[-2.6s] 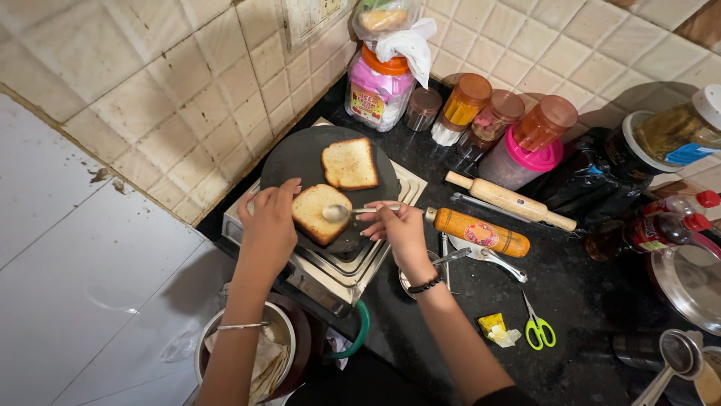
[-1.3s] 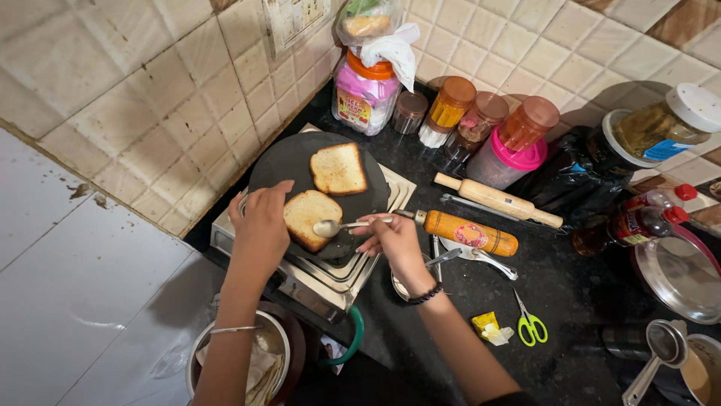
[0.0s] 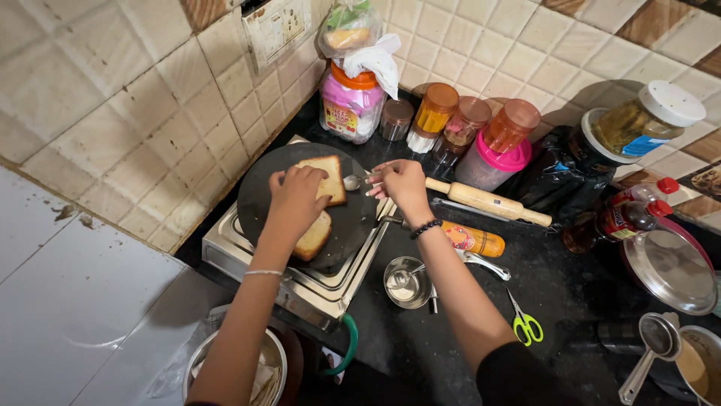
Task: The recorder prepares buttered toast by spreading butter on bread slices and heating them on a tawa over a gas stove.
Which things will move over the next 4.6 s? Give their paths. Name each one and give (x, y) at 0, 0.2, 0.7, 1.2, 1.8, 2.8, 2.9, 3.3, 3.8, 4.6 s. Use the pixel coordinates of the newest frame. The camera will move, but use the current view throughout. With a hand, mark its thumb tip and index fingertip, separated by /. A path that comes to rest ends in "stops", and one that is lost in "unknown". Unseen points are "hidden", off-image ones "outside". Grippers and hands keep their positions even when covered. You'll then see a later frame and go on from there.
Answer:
metal spoon: (363, 180) (358, 175) (317, 174) (327, 175) (378, 177) (349, 180) (341, 182) (334, 177) (359, 233) (361, 234)
toasted bread slice: (323, 179) (317, 177) (286, 178) (271, 172) (334, 175) (314, 181) (307, 181) (301, 177) (300, 224) (294, 222)
left hand: (327, 200)/(325, 178) (327, 207)/(318, 180) (286, 182)/(273, 168) (258, 180)/(251, 170) (314, 199)/(322, 184) (289, 199)/(300, 185) (291, 200)/(303, 185) (300, 203)/(305, 191) (286, 248)/(291, 239) (288, 251)/(284, 231)
right hand: (388, 166)/(378, 171) (381, 167)/(367, 168) (340, 168)/(328, 170) (353, 169)/(340, 168) (391, 163)/(380, 165) (365, 173)/(353, 174) (357, 174)/(346, 177) (354, 172)/(341, 172) (384, 224)/(372, 224) (385, 229)/(371, 227)

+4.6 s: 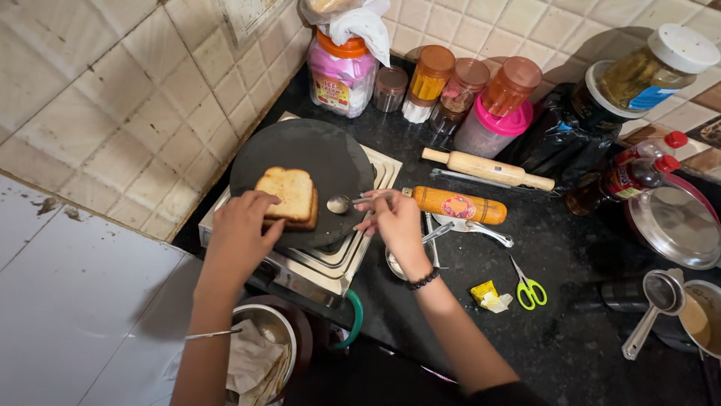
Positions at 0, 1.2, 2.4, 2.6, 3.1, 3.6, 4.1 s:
metal spoon: (355, 202) (349, 190) (349, 167) (364, 164) (324, 174) (315, 191) (309, 197)
toasted bread slice: (302, 223) (280, 186) (295, 178) (296, 185) (275, 198) (262, 201) (258, 201)
toasted bread slice: (285, 193) hidden (273, 160) (274, 170) (246, 189) (229, 196) (227, 193)
left hand: (281, 223)/(275, 203) (261, 174)/(254, 165) (255, 160)/(234, 141) (233, 161)/(212, 140) (225, 201)/(210, 194) (232, 219)/(223, 227) (234, 219)/(219, 225)
right hand: (379, 195)/(365, 195) (376, 189)/(361, 188) (380, 168)/(365, 165) (388, 159)/(375, 159) (347, 164)/(335, 166) (337, 181)/(325, 184) (331, 191)/(317, 191)

